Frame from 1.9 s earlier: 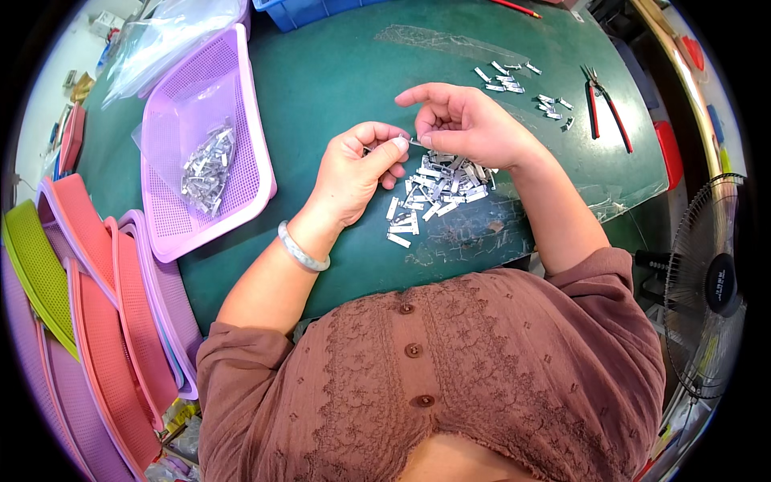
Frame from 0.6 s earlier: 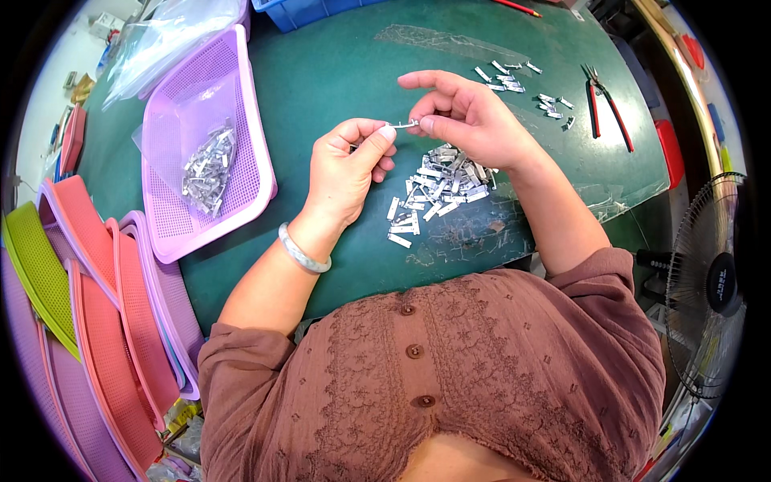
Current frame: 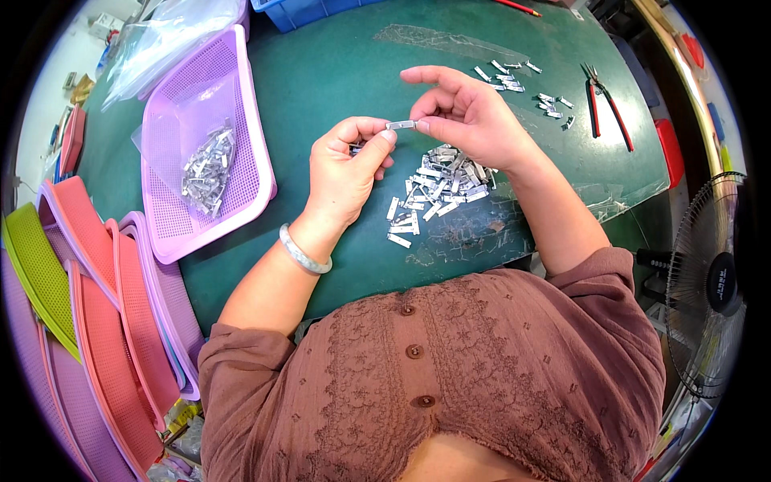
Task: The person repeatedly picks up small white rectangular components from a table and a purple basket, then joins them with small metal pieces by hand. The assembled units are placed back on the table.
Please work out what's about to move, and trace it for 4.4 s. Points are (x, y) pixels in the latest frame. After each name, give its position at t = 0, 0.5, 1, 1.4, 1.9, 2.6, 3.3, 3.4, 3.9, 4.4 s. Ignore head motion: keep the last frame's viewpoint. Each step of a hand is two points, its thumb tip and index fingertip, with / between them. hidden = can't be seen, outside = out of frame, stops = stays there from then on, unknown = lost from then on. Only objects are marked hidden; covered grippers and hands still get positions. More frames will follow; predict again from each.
small white metal clip: hidden hidden hidden hidden hidden (431, 129) (401, 126) (404, 127) (404, 132) (404, 133)
handful of small metal clips: (355, 148) (358, 148) (359, 147) (360, 145) (376, 160) (378, 159) (358, 150) (361, 151) (380, 171) (382, 172)
right hand: (422, 125)/(405, 81) (423, 121)/(409, 75) (424, 121)/(408, 74) (429, 118)/(408, 67) (442, 149)/(408, 125) (429, 120)/(409, 102) (408, 132)/(394, 106) (409, 134)/(393, 108) (412, 136)/(397, 116) (412, 136)/(402, 127)

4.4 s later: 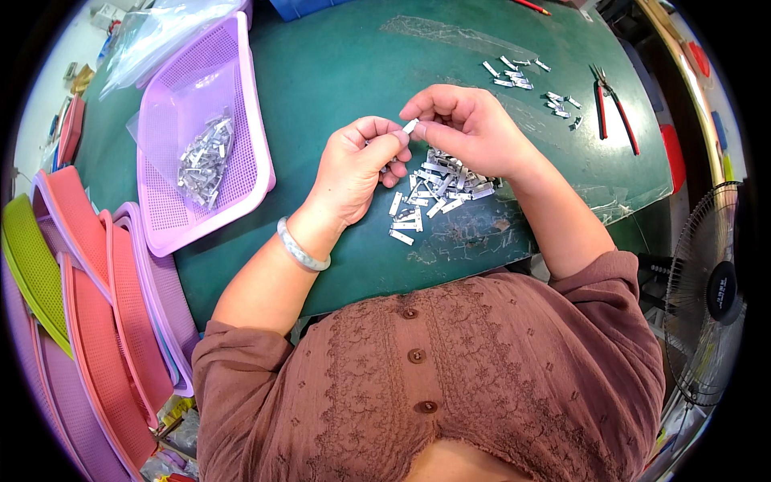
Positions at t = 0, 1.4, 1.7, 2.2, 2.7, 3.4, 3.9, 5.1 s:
small white metal clip: (410, 127) (411, 121) (411, 122) (422, 113) (464, 87) (480, 83) (491, 80) (491, 80)
handful of small metal clips: (385, 166) (372, 149) (373, 150) (372, 148) (384, 168) (380, 158) (372, 154) hidden
left hand: (402, 133)/(404, 137) (412, 138)/(409, 135) (412, 138)/(409, 137) (408, 136)/(409, 129) (401, 132)/(409, 130) (390, 123)/(401, 129) (382, 122)/(392, 117) (398, 126)/(404, 129)
right hand: (418, 129)/(408, 120) (416, 123)/(400, 112) (416, 127)/(401, 114) (433, 112)/(423, 105) (473, 78)/(456, 53) (431, 113)/(410, 85) (440, 111)/(424, 100) (412, 119)/(394, 91)

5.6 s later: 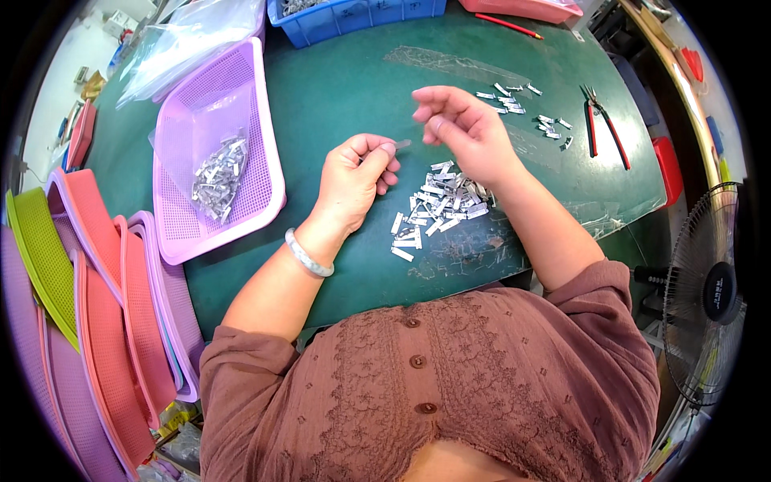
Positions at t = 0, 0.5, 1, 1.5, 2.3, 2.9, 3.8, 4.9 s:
handful of small metal clips: hidden hidden hidden (361, 160) (358, 160) (361, 161) (362, 160) (380, 179)
right hand: (431, 126)/(415, 97) (425, 129)/(409, 112) (422, 134)/(410, 112) (422, 138)/(412, 102) (427, 128)/(411, 101) (422, 139)/(410, 101) (426, 139)/(413, 95) (428, 153)/(405, 127)

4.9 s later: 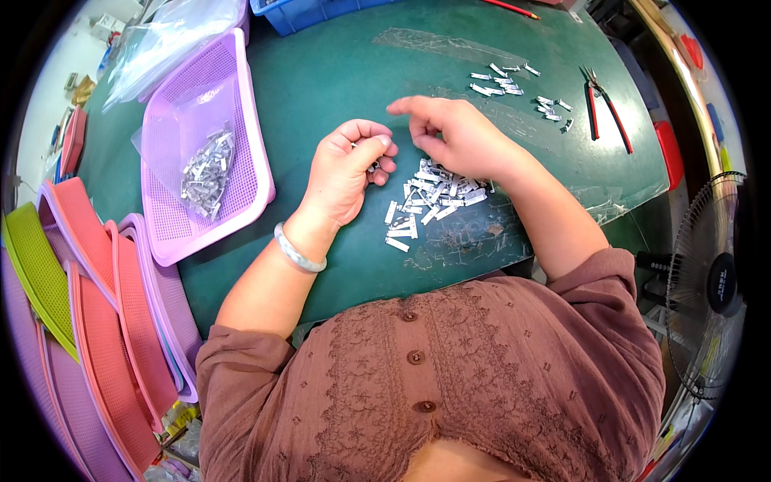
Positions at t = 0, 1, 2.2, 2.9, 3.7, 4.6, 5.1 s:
small white metal clip: hidden (396, 125) (395, 125) (394, 125) (395, 124) (368, 147) hidden
handful of small metal clips: (372, 166) (353, 151) (350, 150) (351, 150) hidden (366, 152) (376, 165)
left hand: (385, 137)/(389, 134) (387, 131)/(393, 126) (382, 130)/(386, 127) (383, 131)/(386, 129) (377, 129)/(387, 126) (360, 128)/(374, 121) (385, 135)/(392, 132)
right hand: (422, 138)/(397, 112) (412, 124)/(400, 85) (416, 124)/(403, 83) (415, 123)/(403, 83) (414, 124)/(406, 82) (427, 142)/(399, 117) (429, 135)/(398, 110)

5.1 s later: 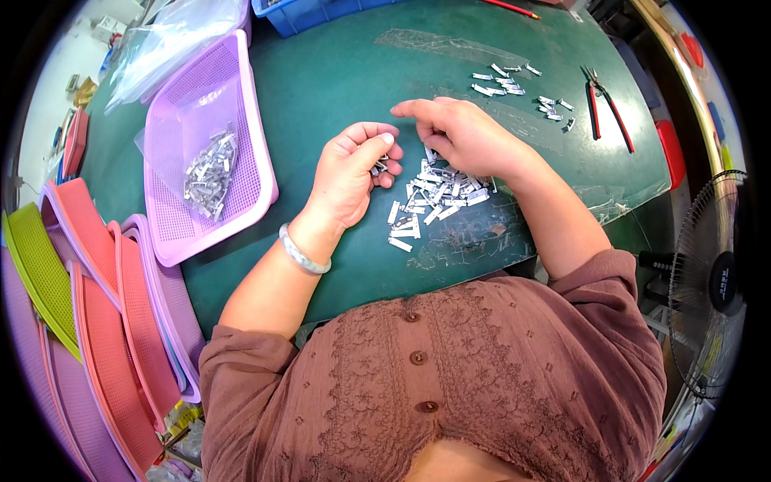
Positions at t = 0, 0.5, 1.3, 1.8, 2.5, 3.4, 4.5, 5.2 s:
small white metal clip: (429, 153) (399, 137) (396, 126) (398, 126) (398, 124) (397, 122) (394, 122) (396, 128)
handful of small metal clips: (378, 165) (384, 169) (378, 165) (373, 163) (352, 149) (355, 150) (353, 149) (373, 166)
right hand: (431, 135)/(400, 110) (415, 129)/(395, 89) (415, 125)/(403, 84) (418, 122)/(404, 82) (416, 124)/(404, 83) (417, 123)/(408, 76) (420, 123)/(402, 79) (414, 131)/(396, 86)

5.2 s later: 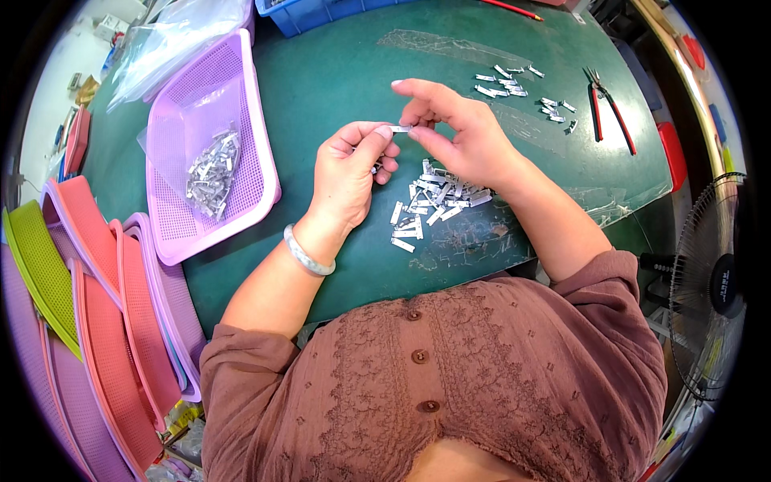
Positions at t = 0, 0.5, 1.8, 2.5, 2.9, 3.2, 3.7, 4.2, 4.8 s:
small white metal clip: hidden hidden (443, 154) (443, 154) (443, 154) (443, 154) (431, 147) (408, 130) (402, 135)
left hand: (383, 130)/(391, 129) (386, 131)/(391, 130) (194, 83)/(203, 76) (204, 115)/(220, 107) (211, 113)/(220, 109) (228, 71)/(229, 60) (398, 163)/(396, 157) (397, 136)/(403, 144) (390, 140)/(397, 143)

